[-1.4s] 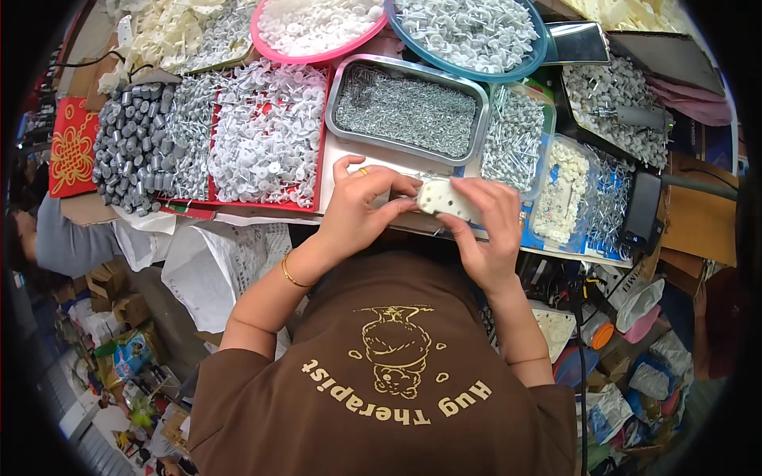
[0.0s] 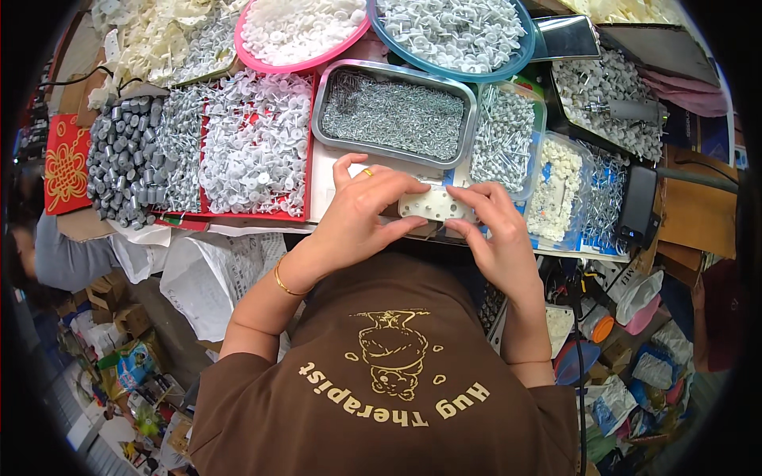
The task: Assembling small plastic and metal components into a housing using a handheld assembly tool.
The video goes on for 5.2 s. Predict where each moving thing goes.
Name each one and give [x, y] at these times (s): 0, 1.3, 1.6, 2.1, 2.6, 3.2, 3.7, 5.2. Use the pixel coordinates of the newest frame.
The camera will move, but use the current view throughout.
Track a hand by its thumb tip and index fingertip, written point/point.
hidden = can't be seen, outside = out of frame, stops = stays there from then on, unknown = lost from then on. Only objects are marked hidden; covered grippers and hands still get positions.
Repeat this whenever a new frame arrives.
left hand: [418, 227]/[423, 194] [412, 225]/[423, 191] [412, 226]/[422, 194] [409, 213]/[420, 191] [418, 226]/[413, 194] [408, 218]/[423, 194] [408, 218]/[406, 193] [384, 128]/[374, 126]
right hand: [454, 226]/[453, 191] [452, 223]/[452, 187] [453, 223]/[452, 188] [453, 222]/[452, 185] [452, 223]/[451, 186] [450, 221]/[450, 188] [428, 249]/[443, 233] [475, 222]/[477, 213]

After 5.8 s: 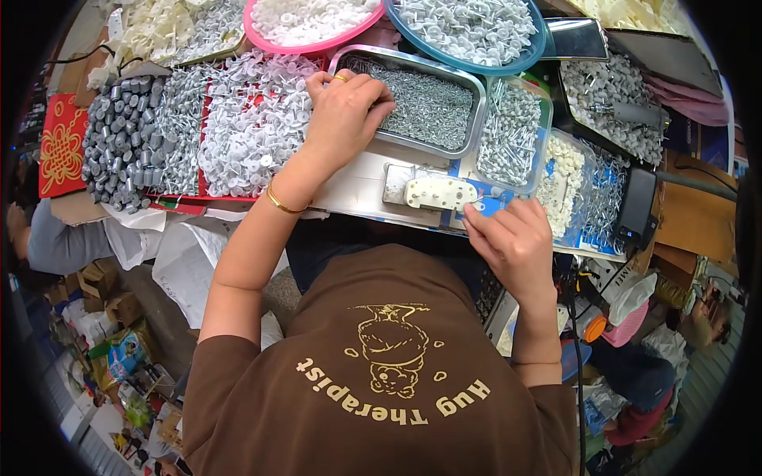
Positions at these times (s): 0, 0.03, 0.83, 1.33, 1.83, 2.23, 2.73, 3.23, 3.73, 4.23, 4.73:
cream plastic gearbox housing: [441, 193] [441, 193] [441, 193] [441, 193] [441, 193] [441, 193] [441, 193] [441, 193] [441, 193] [441, 193] [456, 211]
gray electric screwdriver: [638, 115] [638, 115] [638, 115] [638, 115] [638, 115] [638, 115] [638, 115] [642, 115] [685, 114] [622, 191] [619, 248]
left hand: [388, 104]/[385, 105] [387, 103]/[384, 105] [384, 101]/[387, 98] [402, 184]/[399, 178] [402, 193]/[402, 189] [398, 117]/[392, 118] [442, 200]/[443, 194] [446, 216]/[449, 206] [398, 117]/[392, 116] [444, 194]/[442, 188] [466, 219]/[462, 211]
right hand: [474, 222]/[475, 218] [474, 224]/[475, 221] [454, 127]/[461, 125] [467, 153]/[471, 151] [448, 130]/[455, 127] [474, 148]/[478, 144] [521, 151]/[517, 141] [616, 94]/[656, 112] [653, 102]/[687, 124] [640, 168]/[577, 141] [583, 226]/[534, 179]

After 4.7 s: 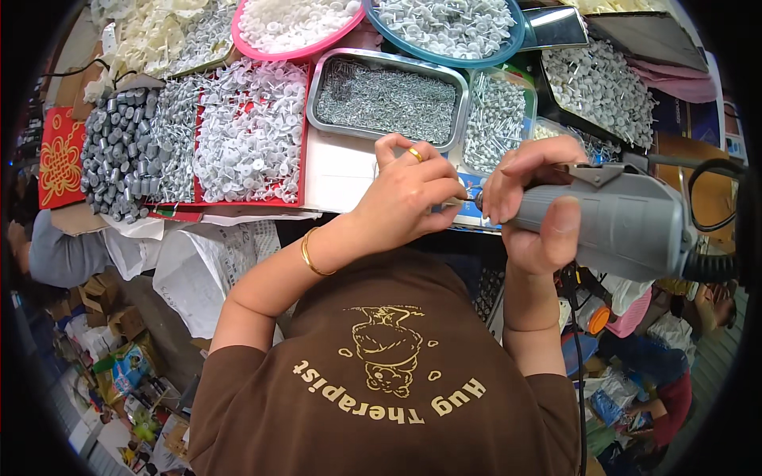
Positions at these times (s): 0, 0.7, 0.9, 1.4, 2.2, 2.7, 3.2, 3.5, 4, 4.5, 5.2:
cream plastic gearbox housing: [443, 202] [445, 191] [435, 187] [421, 186] [421, 184] [420, 183] [395, 187] [198, 260] hidden hidden hidden
gray electric screwdriver: [601, 217] [567, 187] [568, 165] [536, 183] [475, 194] [523, 200] [660, 109] [628, 95] stops
light gray housing half: hidden hidden hidden hidden hidden hidden hidden hidden hidden [186, 56] [428, 185]
left hand: [455, 211]/[451, 203] [450, 206]/[452, 176] [422, 199]/[435, 163] [415, 204]/[399, 175] [410, 205]/[401, 183] [417, 205]/[411, 170] [360, 194]/[370, 156] [179, 271]/[181, 250] [226, 32]/[227, 14] [204, 50]/[189, 41] [405, 215]/[410, 188]
right hand: [563, 199]/[514, 161] [529, 161]/[500, 158] [533, 145]/[501, 143] [468, 162]/[456, 147] [356, 220]/[391, 187] [440, 205]/[444, 175] [657, 94]/[644, 94] [628, 124]/[626, 121] [593, 161]/[597, 163] [626, 172]/[636, 164] [479, 175]/[468, 167]

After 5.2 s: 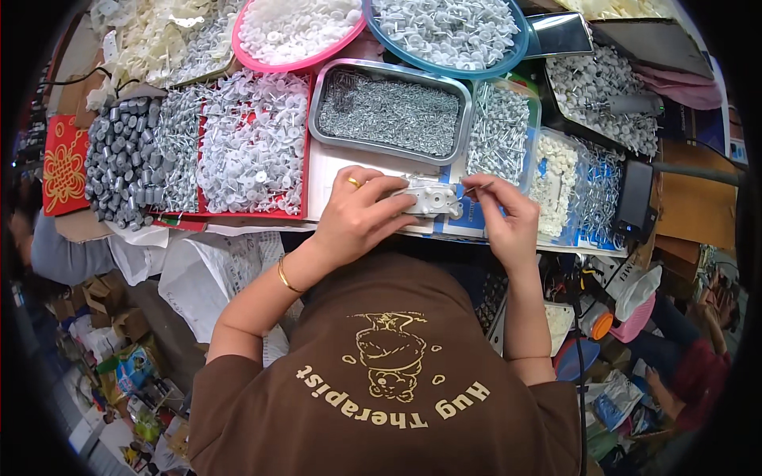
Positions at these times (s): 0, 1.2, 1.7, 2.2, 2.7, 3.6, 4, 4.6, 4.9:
light gray housing half: [431, 199] [431, 194] [429, 201] [405, 200] stops
bent metal wire: [467, 192] hidden [427, 220] stops
gray gear on metal shaft: hidden hidden hidden hidden hidden hidden [474, 103] [432, 153] [426, 156]
left hand: [409, 226]/[413, 200] [422, 213]/[416, 198] [426, 214]/[418, 199] [268, 115]/[262, 113] [338, 154]/[333, 149] [354, 115]/[358, 100] [285, 37]/[276, 33] [388, 150]/[401, 146] [386, 153]/[399, 145]
right hand: [483, 187]/[471, 179] [452, 217]/[451, 206] [498, 138]/[512, 139] [492, 162]/[493, 149] [446, 198]/[450, 195] [497, 38]/[512, 43] [484, 102]/[483, 98] [443, 146]/[446, 142] [436, 155]/[443, 151]

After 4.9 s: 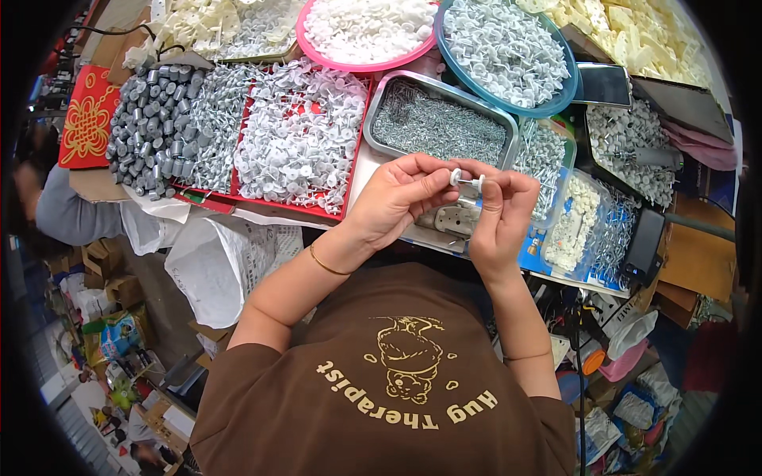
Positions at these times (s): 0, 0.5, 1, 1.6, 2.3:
gray gear on metal shaft: [476, 182] [465, 177] [445, 180] hidden hidden
small white plastic gear: [456, 177] [442, 170] [433, 174] hidden hidden
left hand: [437, 172]/[449, 166] [420, 165]/[434, 160] [422, 170]/[429, 166] [449, 218]/[453, 211] [252, 41]/[257, 38]
right hand: [486, 182]/[492, 180] [477, 174]/[482, 174] [457, 154]/[465, 152] [463, 148]/[473, 146] [493, 158]/[493, 149]

